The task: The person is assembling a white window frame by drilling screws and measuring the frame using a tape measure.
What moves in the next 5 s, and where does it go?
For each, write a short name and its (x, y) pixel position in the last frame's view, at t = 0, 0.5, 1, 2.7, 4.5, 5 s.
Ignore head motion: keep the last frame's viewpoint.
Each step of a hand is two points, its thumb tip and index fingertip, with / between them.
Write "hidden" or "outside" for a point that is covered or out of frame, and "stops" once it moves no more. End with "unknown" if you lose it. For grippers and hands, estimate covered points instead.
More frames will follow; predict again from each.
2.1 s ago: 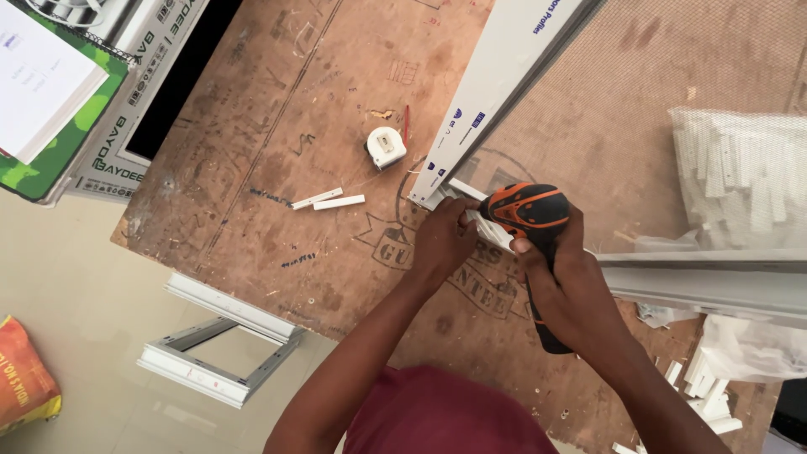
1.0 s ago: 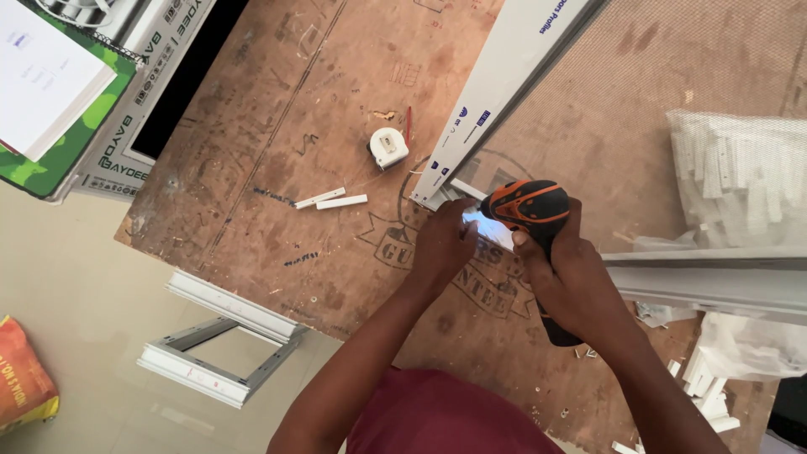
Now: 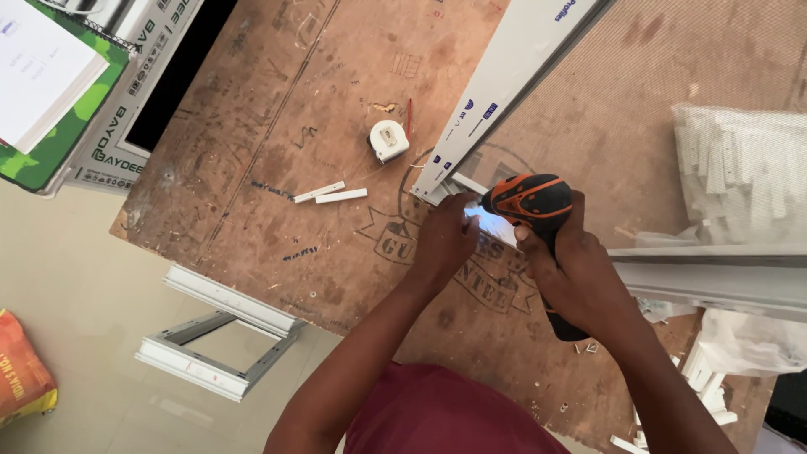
orange and black cordless drill: (537, 216) (535, 214) (565, 232) (557, 334) stops
white and blue tape measure: (388, 139) (388, 139) (388, 139) (524, 343) outside outside
right hand: (524, 233)/(553, 208) (520, 229)/(548, 202) (551, 262)/(571, 225) (564, 368)/(591, 354) unknown

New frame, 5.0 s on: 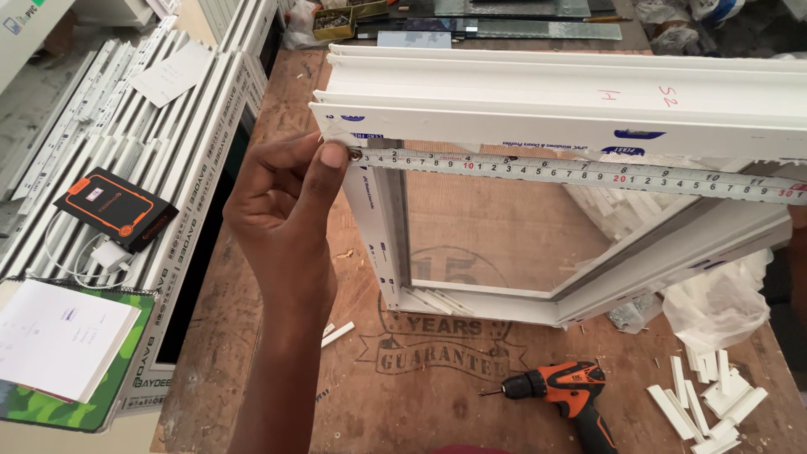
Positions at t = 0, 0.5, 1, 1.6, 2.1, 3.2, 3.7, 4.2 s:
white and blue tape measure: (593, 175) (670, 338) (553, 328) (559, 325) (554, 323) (562, 317) stops
left hand: (334, 154)/(320, 145) (342, 271)/(339, 267) (387, 302)/(384, 298) (389, 299)/(389, 295) stops

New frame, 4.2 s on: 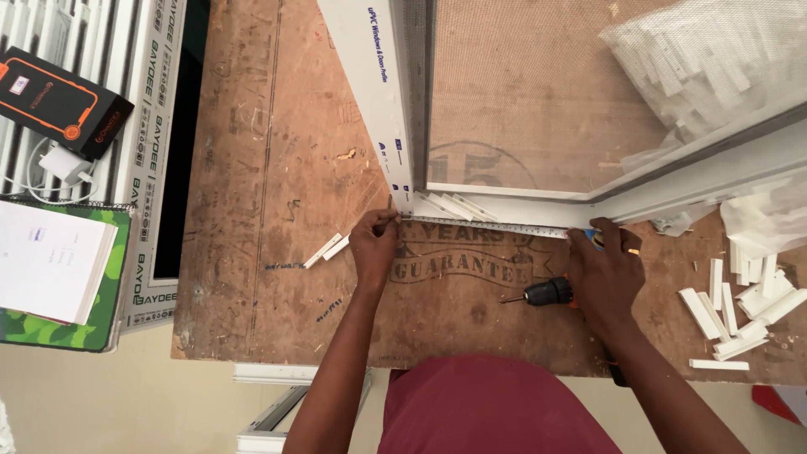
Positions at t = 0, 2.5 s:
white and blue tape measure: (591, 237) outside
left hand: (397, 218)/(396, 213) (341, 107)/(306, 92)
right hand: (575, 248)/(573, 234) (773, 252)/(785, 238)

